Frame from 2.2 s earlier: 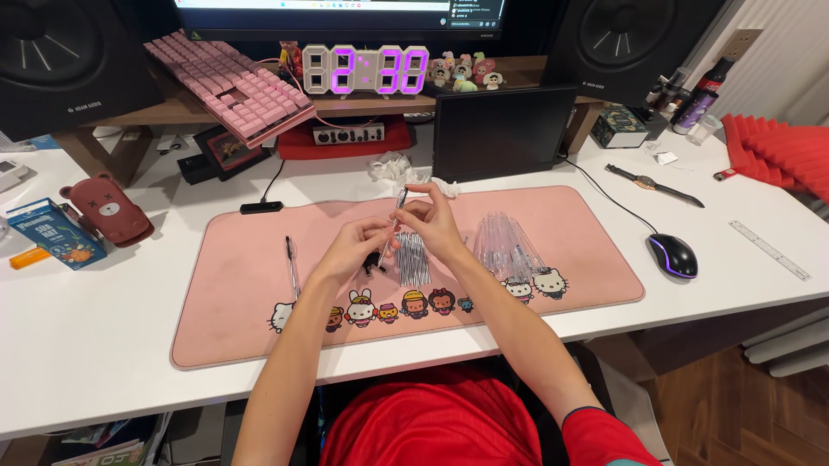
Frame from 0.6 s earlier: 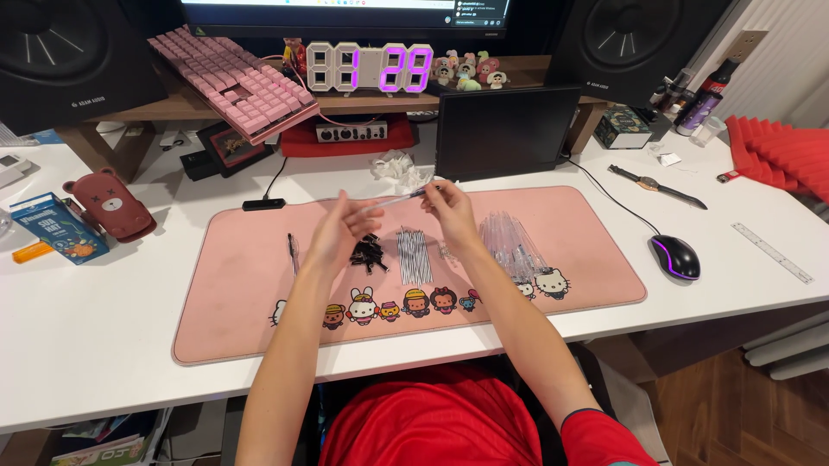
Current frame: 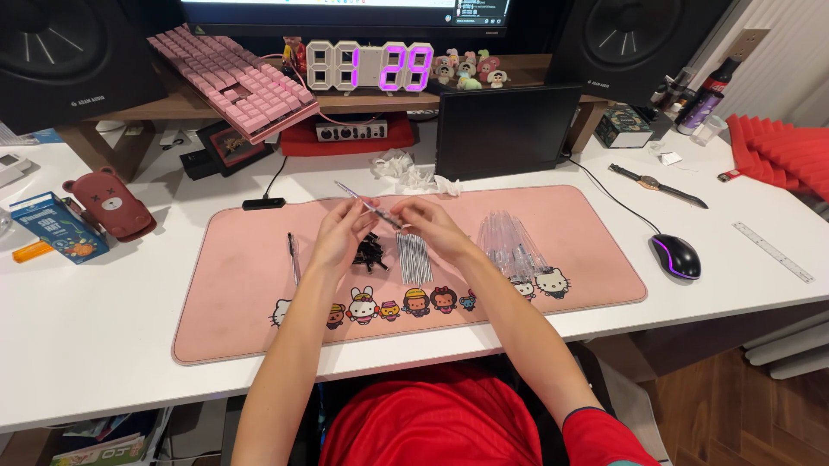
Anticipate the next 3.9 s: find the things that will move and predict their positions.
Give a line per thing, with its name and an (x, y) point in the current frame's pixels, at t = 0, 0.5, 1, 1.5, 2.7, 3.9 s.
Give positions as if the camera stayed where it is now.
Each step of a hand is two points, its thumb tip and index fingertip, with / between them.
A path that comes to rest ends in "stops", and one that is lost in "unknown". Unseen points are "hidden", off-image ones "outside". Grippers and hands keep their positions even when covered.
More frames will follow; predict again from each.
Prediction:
clear ballpoint pen with black clip: (368, 205) (396, 219) (395, 197) (371, 209) (415, 198) (383, 230)
left hand: (362, 199)/(370, 196) (381, 211)/(395, 218) (353, 194)/(371, 199) (370, 202)/(377, 198) (361, 197)/(391, 209) (383, 213)/(395, 215)
right hand: (399, 208)/(392, 208) (408, 202)/(403, 204) (428, 186)/(423, 186) (397, 211)/(387, 210) (437, 180)/(441, 167) (403, 205)/(395, 179)

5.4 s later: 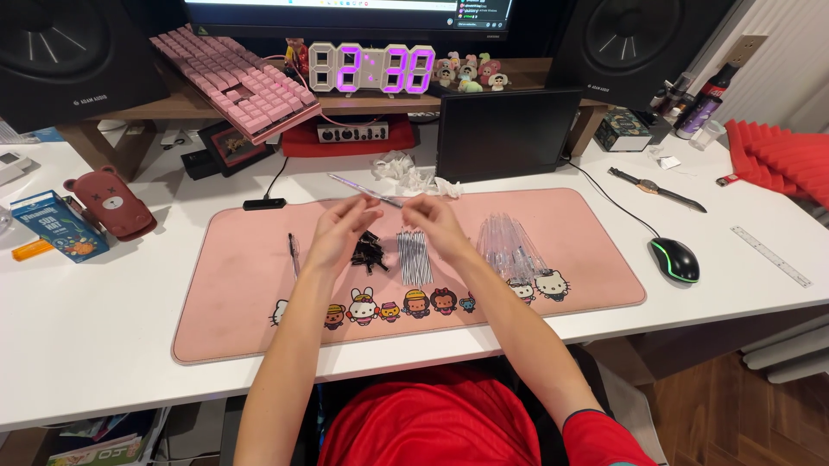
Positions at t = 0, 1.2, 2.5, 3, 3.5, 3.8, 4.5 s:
clear ballpoint pen with black clip: (367, 192) (400, 195) (283, 262) (275, 267) stops
left hand: (363, 202)/(369, 195) (359, 199)/(374, 197) (287, 251)/(278, 246) (306, 221)/(295, 224) (388, 219)/(382, 227) (383, 214)/(378, 223) (369, 202)/(368, 215)
right hand: (400, 212)/(400, 207) (428, 188)/(426, 193) (393, 234)/(383, 231) (523, 218)/(532, 215) (533, 240)/(538, 242) (534, 242)/(539, 245) (545, 217)/(553, 219)

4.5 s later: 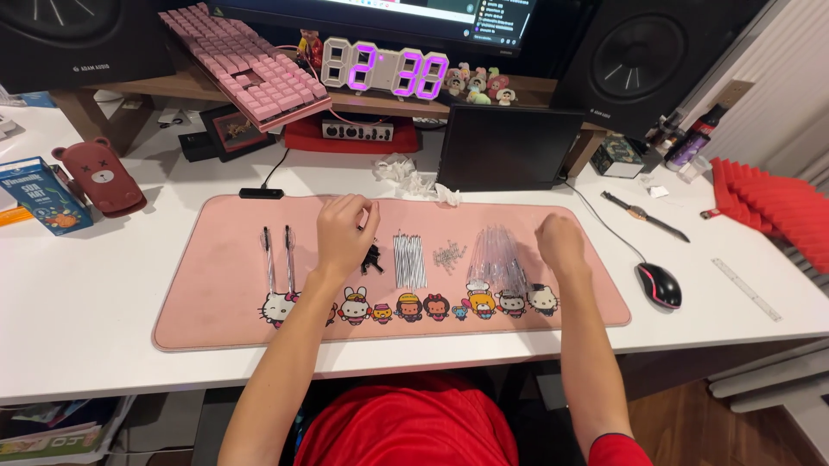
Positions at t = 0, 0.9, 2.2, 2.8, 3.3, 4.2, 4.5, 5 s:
clear empty pen barrel: hidden (363, 168) (403, 220) (402, 217) (417, 213) (424, 211) stops
small crumpled white tissue: (447, 195) (441, 190) (413, 206) (409, 204) (412, 217) (435, 210) (421, 212) (422, 211)
left hand: (373, 204)/(371, 217) (361, 204)/(363, 197) (402, 226)/(403, 225) (395, 214)/(399, 221) (406, 224)/(407, 229) (402, 224)/(405, 221) (406, 228)/(402, 224) (408, 235)/(400, 226)
right hand: (540, 235)/(547, 238) (441, 200)/(441, 187) (411, 208)/(406, 203) (401, 218)/(403, 203) (403, 220)/(404, 222) (426, 203)/(425, 215) (414, 210)/(416, 223) (412, 212)/(415, 227)

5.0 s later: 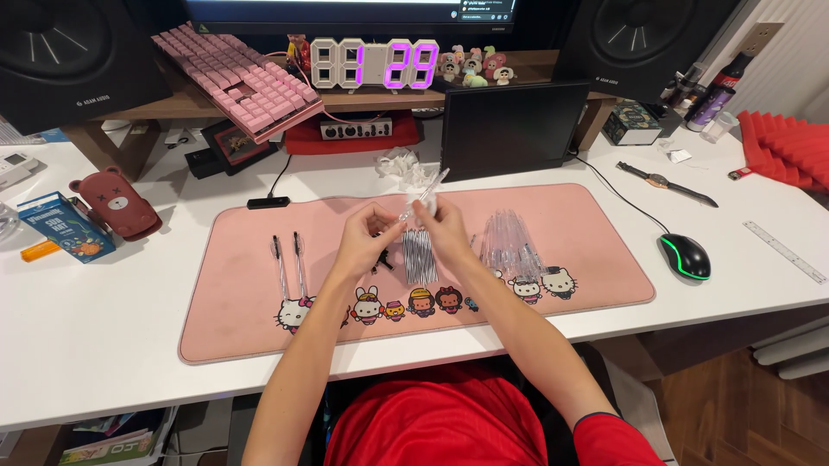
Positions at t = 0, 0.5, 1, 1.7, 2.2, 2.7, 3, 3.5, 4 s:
clear empty pen barrel: (424, 195) (423, 206) (426, 209) (424, 210) (417, 203) (419, 210) (393, 210) (382, 205) (384, 223)
small crumpled white tissue: (421, 201) (442, 196) (448, 193) (445, 193) (415, 211) (446, 193) (421, 207) (423, 202) (429, 198)
left hand: (409, 226)/(400, 218) (411, 231)/(403, 223) (413, 237)/(406, 228) (415, 237)/(406, 229) (409, 231)/(399, 224) (411, 230)/(403, 220) (401, 214)/(397, 203) (386, 207)/(382, 196) (386, 208)/(390, 193)
right hand: (411, 203)/(416, 217) (432, 185)/(432, 198) (440, 181)/(438, 190) (435, 187)/(434, 194) (408, 209)/(411, 218) (439, 182)/(437, 191) (418, 198)/(418, 207) (417, 197)/(417, 203) (425, 192)/(422, 197)

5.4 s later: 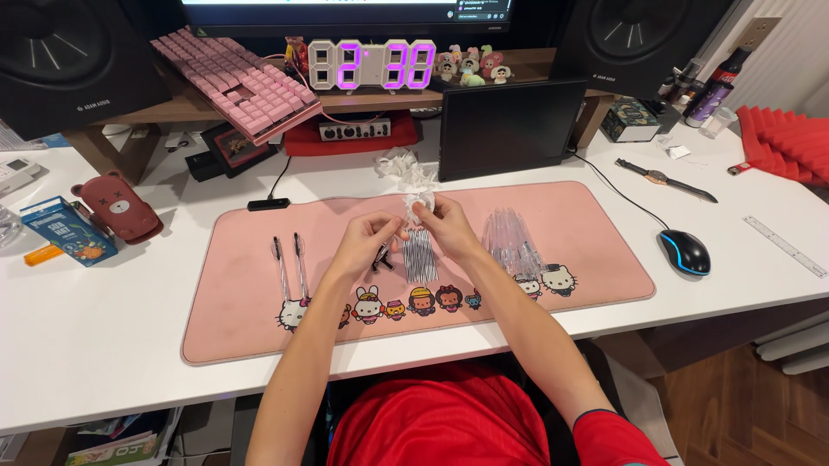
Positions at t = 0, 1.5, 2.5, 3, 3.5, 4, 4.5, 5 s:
clear empty pen barrel: (403, 223) (415, 205) stops
small crumpled white tissue: (418, 203) (419, 200) (419, 201) (417, 203) (422, 195) (423, 196) (424, 194) (433, 191)
right hand: (411, 203)/(411, 207) (412, 203)/(413, 208) (412, 203)/(413, 211) (408, 208)/(410, 208) (415, 197)/(415, 199) (418, 197)/(416, 201) (419, 195)/(417, 200) (424, 189)/(421, 195)

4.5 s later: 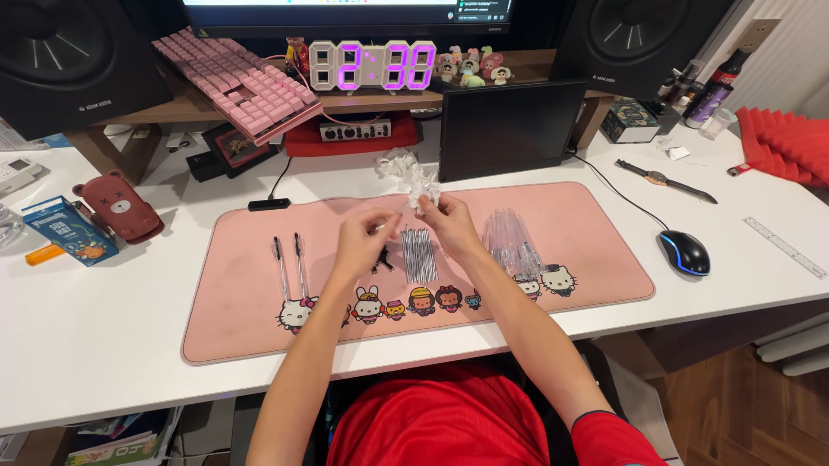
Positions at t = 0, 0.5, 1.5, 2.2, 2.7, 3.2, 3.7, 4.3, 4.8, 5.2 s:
clear empty pen barrel: (412, 203) (414, 203) (418, 197) (419, 194) (387, 180) (380, 174) (360, 196) (366, 210) (367, 210) (370, 203)
small crumpled white tissue: (424, 194) (433, 192) (417, 201) (421, 198) (422, 190) (411, 184) (399, 199) stops
left hand: (400, 217)/(402, 216) (401, 222)/(406, 225) (406, 226)/(404, 228) (402, 215)/(406, 227) (377, 207)/(387, 213) (371, 200)/(379, 209) (369, 195)/(365, 194) (366, 197)/(368, 195) (365, 195)/(369, 194) (354, 193)/(357, 192)
right hand: (419, 195)/(417, 201) (424, 190)/(421, 196) (406, 204)/(406, 206) (416, 197)/(414, 201) (416, 199)/(419, 208) (439, 192)/(458, 169) (448, 187)/(450, 183) (479, 223)/(482, 227) (468, 224)/(474, 230) (446, 195)/(446, 201)

